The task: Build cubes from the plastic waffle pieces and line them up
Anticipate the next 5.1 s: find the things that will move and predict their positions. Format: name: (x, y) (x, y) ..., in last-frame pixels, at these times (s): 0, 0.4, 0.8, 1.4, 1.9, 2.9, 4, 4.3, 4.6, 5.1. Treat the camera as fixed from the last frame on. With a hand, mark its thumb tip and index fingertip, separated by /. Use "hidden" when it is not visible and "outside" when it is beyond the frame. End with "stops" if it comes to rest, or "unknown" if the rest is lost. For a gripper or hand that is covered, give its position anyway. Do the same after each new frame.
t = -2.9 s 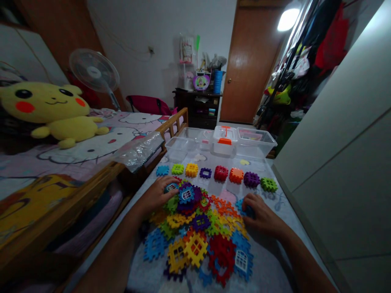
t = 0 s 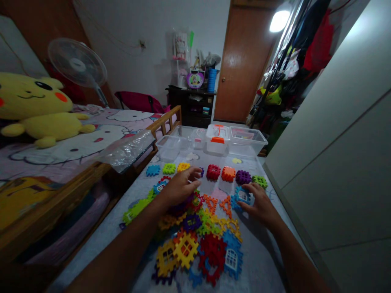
blue waffle piece with white window: (243, 195) (237, 203) (230, 201) (218, 205) (215, 204) (163, 172) (155, 169) stops
left hand: (201, 183)/(203, 175) (185, 179)/(185, 174) (188, 184)/(190, 178) (214, 216)/(217, 199) (208, 214)/(214, 197) (166, 181)/(166, 170) (150, 176)/(156, 169) unknown
right hand: (238, 202)/(238, 189) (238, 210)/(234, 197) (229, 209)/(226, 195) (216, 215)/(217, 193) (218, 214)/(215, 195) (225, 203)/(223, 191) (228, 202)/(226, 193) (229, 201)/(226, 193) (228, 204)/(225, 196) (226, 204)/(224, 198)

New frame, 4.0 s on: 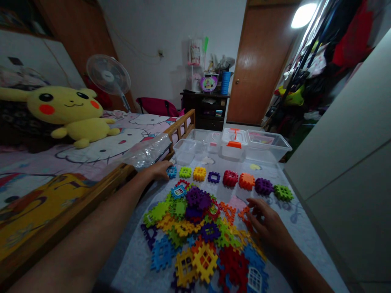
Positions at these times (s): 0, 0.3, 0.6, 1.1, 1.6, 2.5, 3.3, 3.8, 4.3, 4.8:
red waffle piece: hidden hidden hidden hidden hidden hidden hidden hidden (250, 238) (259, 235)
pile of colorful waffle pieces: (204, 236) (204, 236) (204, 236) (204, 236) (204, 236) (204, 236) (207, 247) (202, 232) (205, 223) (207, 228)
right hand: (249, 212)/(245, 203) (250, 212)/(246, 203) (249, 215)/(244, 205) (246, 215)/(243, 208) (236, 209)/(232, 204) (217, 215)/(208, 203) (221, 214)/(217, 202) outside/(218, 243) (247, 251)/(245, 217) (259, 245)/(255, 221)

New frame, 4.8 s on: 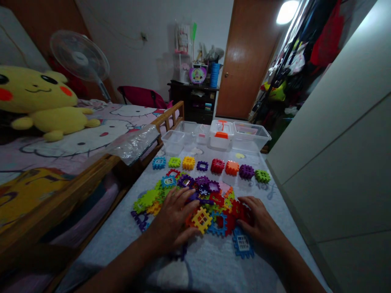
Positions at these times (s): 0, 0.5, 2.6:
red waffle piece: (241, 211) (240, 203) (247, 198)
left hand: (193, 226)/(199, 203) (167, 184)/(165, 180) unknown
right hand: (240, 219)/(237, 200) (243, 208)/(242, 201) (255, 192)/(250, 190)

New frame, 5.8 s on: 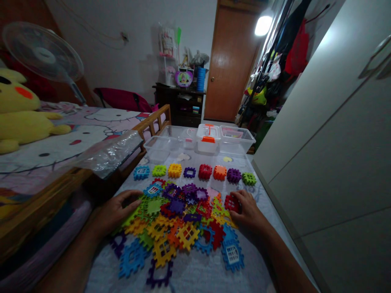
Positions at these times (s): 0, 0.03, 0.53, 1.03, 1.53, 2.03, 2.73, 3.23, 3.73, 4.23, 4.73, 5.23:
red waffle piece: (232, 203) (232, 203) (232, 193) (209, 166) (205, 168) stops
purple waffle piece: hidden hidden hidden hidden hidden (200, 195) (198, 196) (200, 197) (203, 195) (213, 192) (219, 191) (225, 189)
right hand: (232, 211)/(228, 196) (233, 211)/(229, 196) (231, 200)/(229, 189) (208, 173)/(209, 164) (206, 175)/(206, 166) (217, 188)/(213, 178) (206, 204)/(200, 198) (208, 204)/(203, 202) (210, 198)/(206, 200) (220, 188)/(215, 188) (224, 186)/(221, 186) (230, 182)/(227, 184)

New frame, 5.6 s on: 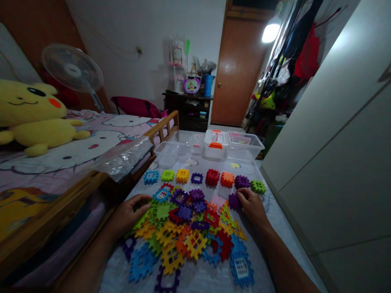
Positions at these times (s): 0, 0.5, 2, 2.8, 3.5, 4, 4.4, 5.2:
purple waffle piece: (235, 201) (234, 204) (237, 202) (237, 203) (249, 183) (243, 180) stops
right hand: (238, 193)/(234, 195) (232, 208)/(230, 199) (243, 207)/(234, 192) (239, 213)/(232, 197) (248, 191)/(244, 179) (245, 186)/(242, 176) (243, 187)/(241, 172) (227, 212)/(225, 209)

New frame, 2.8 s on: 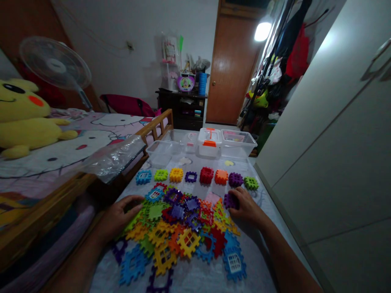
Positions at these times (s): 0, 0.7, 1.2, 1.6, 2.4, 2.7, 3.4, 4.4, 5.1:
purple waffle piece: (231, 200) (242, 180) (237, 178) stops
dark purple solid waffle piece: (192, 204) (192, 204) (192, 204) (192, 204) (192, 204) (192, 204) (192, 204) (190, 203) (211, 195)
left hand: (144, 205)/(144, 202) (145, 205)/(145, 201) (144, 206)/(144, 202) (144, 206)/(144, 202) (144, 206)/(144, 202) (145, 206)/(145, 202) (149, 196)/(150, 192) (152, 193)/(153, 191) (152, 193)/(153, 191)
right hand: (233, 209)/(226, 195) (241, 188)/(237, 176) (238, 183)/(235, 174) (237, 184)/(235, 169) (221, 209)/(219, 206) (224, 206)/(219, 202) (224, 203)/(220, 202) (198, 209)/(190, 203) (215, 189)/(210, 190)

